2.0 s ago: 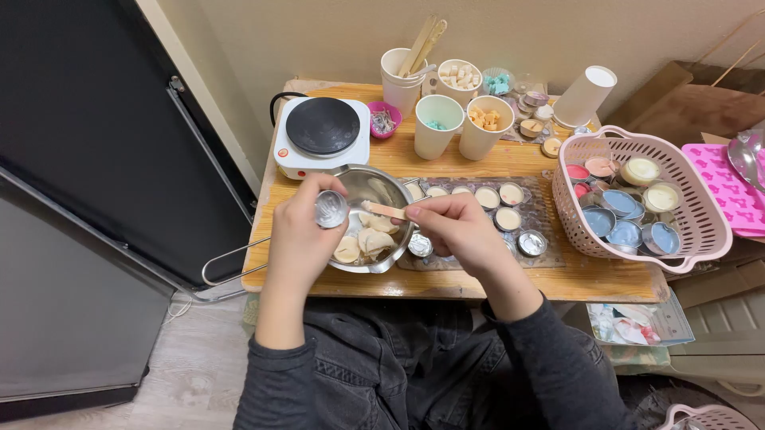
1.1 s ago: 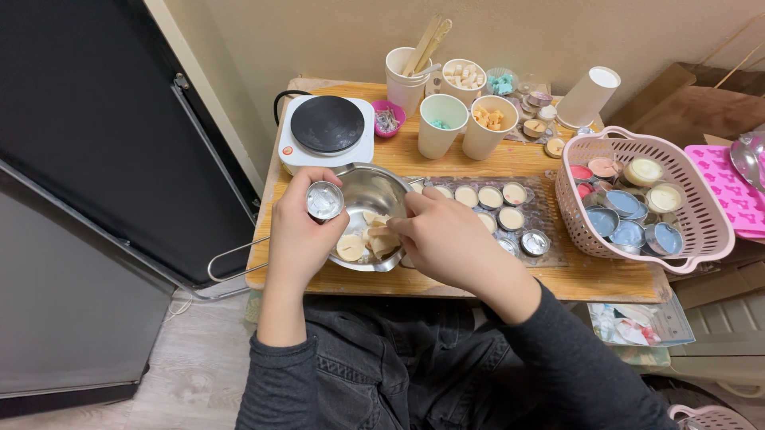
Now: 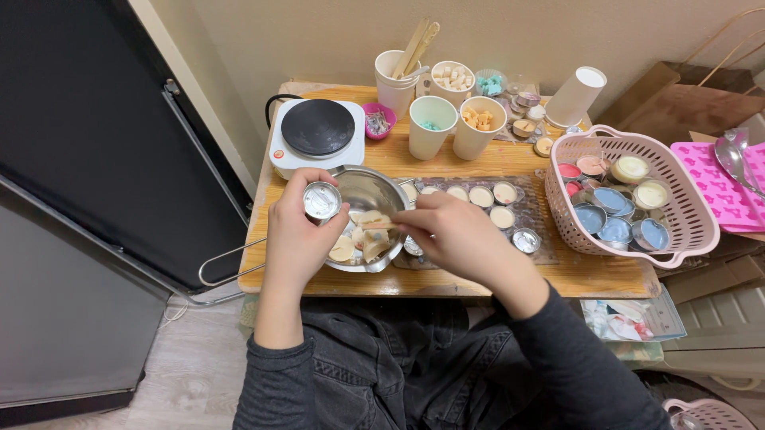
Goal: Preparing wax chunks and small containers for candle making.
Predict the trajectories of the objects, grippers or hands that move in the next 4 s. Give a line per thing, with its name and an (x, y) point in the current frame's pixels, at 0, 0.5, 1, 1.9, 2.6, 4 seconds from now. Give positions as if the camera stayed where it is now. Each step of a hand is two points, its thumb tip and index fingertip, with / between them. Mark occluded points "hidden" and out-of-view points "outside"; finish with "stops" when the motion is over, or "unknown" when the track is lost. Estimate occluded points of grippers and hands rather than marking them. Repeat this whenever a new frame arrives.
wooden craft stick: (380, 226) (393, 223) (388, 216) (379, 206) (395, 191) (574, 251)
empty metal tealight tin: (320, 201) (322, 200) (322, 199) (325, 201) (325, 199) (530, 217)
left hand: (347, 206)/(330, 188) (348, 206)/(331, 188) (347, 206)/(331, 187) (349, 207)/(333, 188) (350, 207)/(333, 188) (529, 229)/(527, 207)
right hand: (402, 233)/(395, 220) (420, 228)/(407, 220) (393, 224)/(381, 213) (395, 197)/(394, 199) (416, 180)/(415, 178) (598, 269)/(587, 268)

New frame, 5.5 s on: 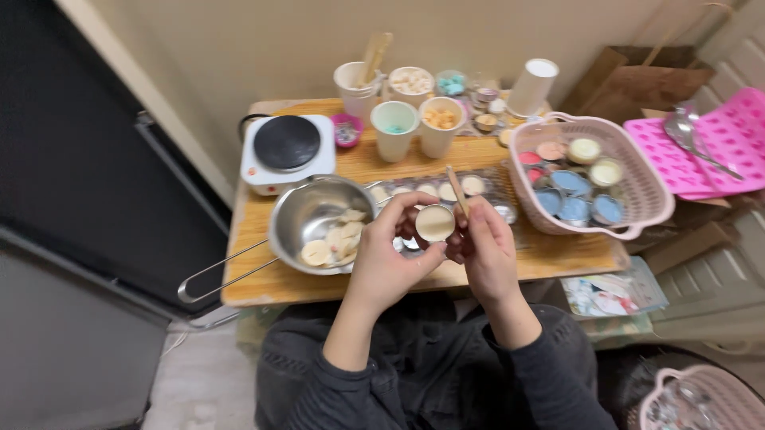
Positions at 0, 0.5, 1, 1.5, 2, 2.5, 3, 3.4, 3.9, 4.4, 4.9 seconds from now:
wooden craft stick: (458, 192) (347, 218) (340, 233) (343, 236) (339, 234) (329, 230) (327, 227) (324, 228) (319, 223) (315, 215) (319, 211)
metal tealight tin: (434, 223) (314, 232) (317, 226) (318, 222) (322, 221) (319, 220) (318, 219) (315, 217) (313, 215) (315, 214) (317, 209)
left hand: (442, 246)/(434, 203) (331, 249)/(314, 209) (335, 236)/(317, 193) (331, 228)/(321, 203) (332, 230)/(329, 206) (331, 224)/(325, 204) (332, 222)/(325, 205) (328, 221)/(320, 202) (327, 226)/(317, 203) (326, 224)/(323, 205) (327, 215)/(322, 199)
right hand: (478, 207)/(463, 225) (380, 235)/(368, 230) (371, 243)/(368, 236) (370, 249)/(368, 241) (356, 250)/(359, 250) (344, 243)/(349, 249) (338, 243)/(347, 248) (334, 245)/(335, 237) (327, 239)/(329, 230) (322, 230)/(331, 236) (330, 225)/(339, 233)

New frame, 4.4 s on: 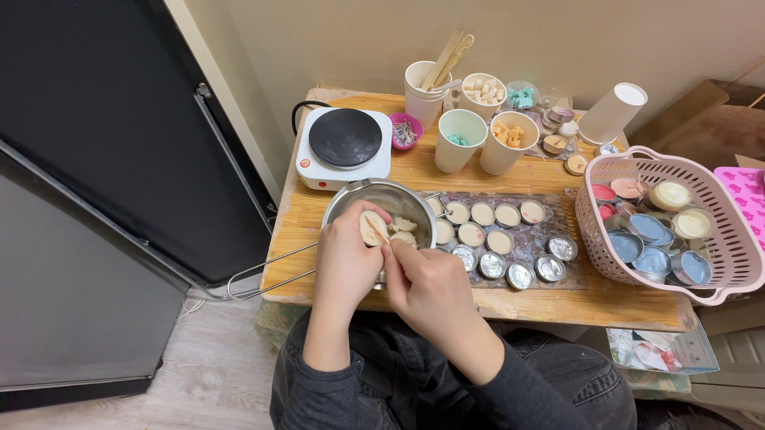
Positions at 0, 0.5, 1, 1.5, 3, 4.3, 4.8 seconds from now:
wooden craft stick: (379, 233) (385, 229) (395, 240) (394, 244) (406, 229) (396, 212) (396, 230)
left hand: (384, 240)/(384, 219) (387, 231)/(385, 214) (376, 235)/(389, 218) (374, 235)/(385, 218) (393, 236)/(386, 208) (400, 226)/(393, 210) (397, 238)/(392, 218)
right hand: (385, 251)/(393, 258) (395, 248)/(403, 257) (410, 251)/(427, 262) (410, 255)/(421, 264) (423, 232)/(413, 247) (424, 240)/(414, 219) (445, 249)/(418, 227)

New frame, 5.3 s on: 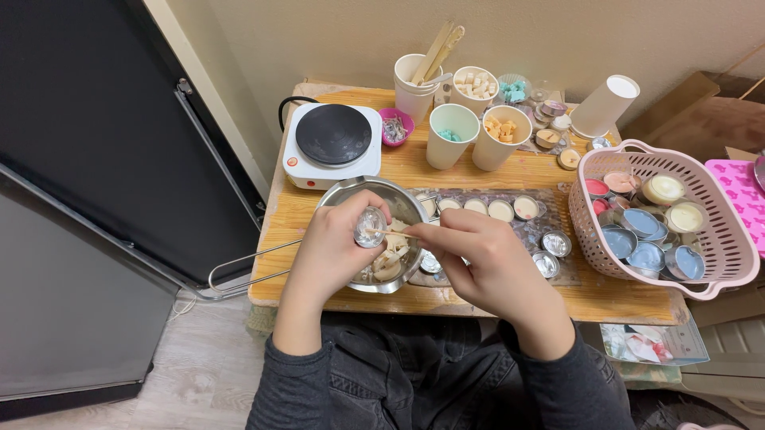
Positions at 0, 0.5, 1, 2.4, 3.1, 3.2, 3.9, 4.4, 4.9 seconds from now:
wooden craft stick: (392, 233) (389, 239) (400, 233) (387, 240) (390, 230) (389, 228) (391, 233) (400, 215) (402, 219)
metal tealight tin: (369, 227) (370, 228) (372, 229) (370, 224) (363, 220) (363, 220) (364, 221) (319, 213) (330, 213)
left hand: (385, 240)/(382, 217) (388, 242)/(384, 217) (386, 237)/(382, 214) (367, 242)/(375, 212) (373, 228)/(368, 197) (376, 226)/(368, 199) (380, 227)/(369, 201) (338, 207)/(326, 195) (347, 207)/(335, 196)
right hand: (434, 249)/(412, 230) (424, 247)/(412, 233) (430, 241)/(422, 231) (420, 237)/(407, 248) (424, 236)/(410, 234) (425, 233)/(409, 232) (423, 243)/(411, 238) (429, 225)/(422, 217) (381, 255)/(369, 237)

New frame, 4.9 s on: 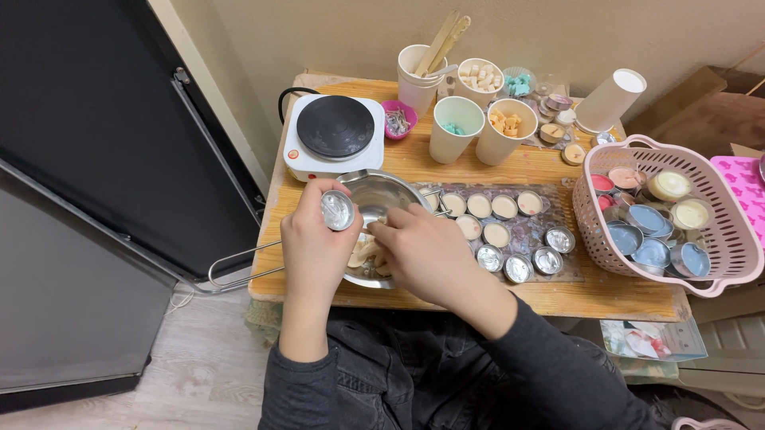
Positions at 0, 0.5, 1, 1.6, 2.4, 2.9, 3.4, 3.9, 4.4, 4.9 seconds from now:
wooden craft stick: (411, 218) (413, 223) (415, 227) (526, 234) (580, 246) (580, 246) (573, 229) (427, 235) (399, 248) (394, 249)
metal tealight tin: (336, 210) (338, 210) (352, 213) (508, 233) (523, 238) stops
metal tealight tin: (496, 234) (496, 234) (496, 234) (496, 234) (496, 234) (504, 225) (535, 248) (382, 230) (365, 232) (370, 229)
left hand: (355, 205)/(342, 194) (356, 208)/(343, 195) (385, 219)/(361, 193) (549, 261)/(524, 213) (518, 237)/(501, 205) (516, 239)/(499, 215) (549, 269)/(541, 225) (408, 245)/(389, 200) (388, 245)/(389, 205) (388, 241)/(384, 221)
right hand: (388, 254)/(376, 236) (388, 277)/(380, 263) (444, 240)/(441, 232) (547, 257)/(532, 260) (598, 274)/(578, 275) (598, 274)/(577, 274) (588, 253)/(565, 259) (465, 251)/(455, 254) (430, 267)/(425, 251) (420, 273)/(417, 261)

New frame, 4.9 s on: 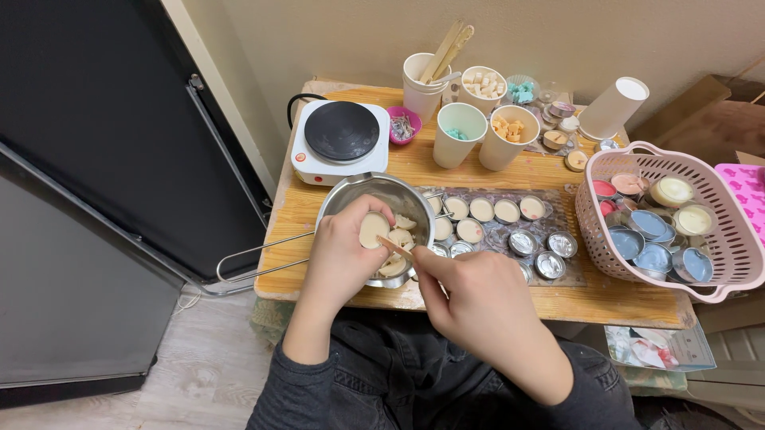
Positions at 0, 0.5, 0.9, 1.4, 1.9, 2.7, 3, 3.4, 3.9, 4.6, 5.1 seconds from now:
wooden craft stick: (396, 248) (388, 243) (384, 237) (377, 230) (379, 224) (407, 222) (403, 227) (403, 232) (419, 232) (396, 227) (408, 242)
metal tealight tin: (373, 229) (372, 227) (371, 225) (366, 221) (369, 219) (349, 210) (360, 225) (362, 225) (364, 223) (382, 234) (386, 241)
left hand: (389, 242)/(386, 222) (387, 237)/(386, 217) (387, 237)/(384, 216) (383, 234)/(382, 214) (386, 231)/(386, 212) (383, 232)/(363, 193) (396, 246)/(379, 207) (390, 246)/(378, 207) (399, 232)/(378, 206) (405, 246)/(400, 221) (403, 259)/(404, 232)
right hand: (420, 271)/(417, 260) (406, 262)/(408, 260) (398, 257)/(401, 252) (392, 251)/(395, 245) (385, 239)/(396, 245) (417, 230)/(417, 228) (411, 238)/(410, 233) (416, 242)/(414, 241) (438, 247)/(435, 243) (421, 246)/(412, 225) (448, 256)/(418, 235)

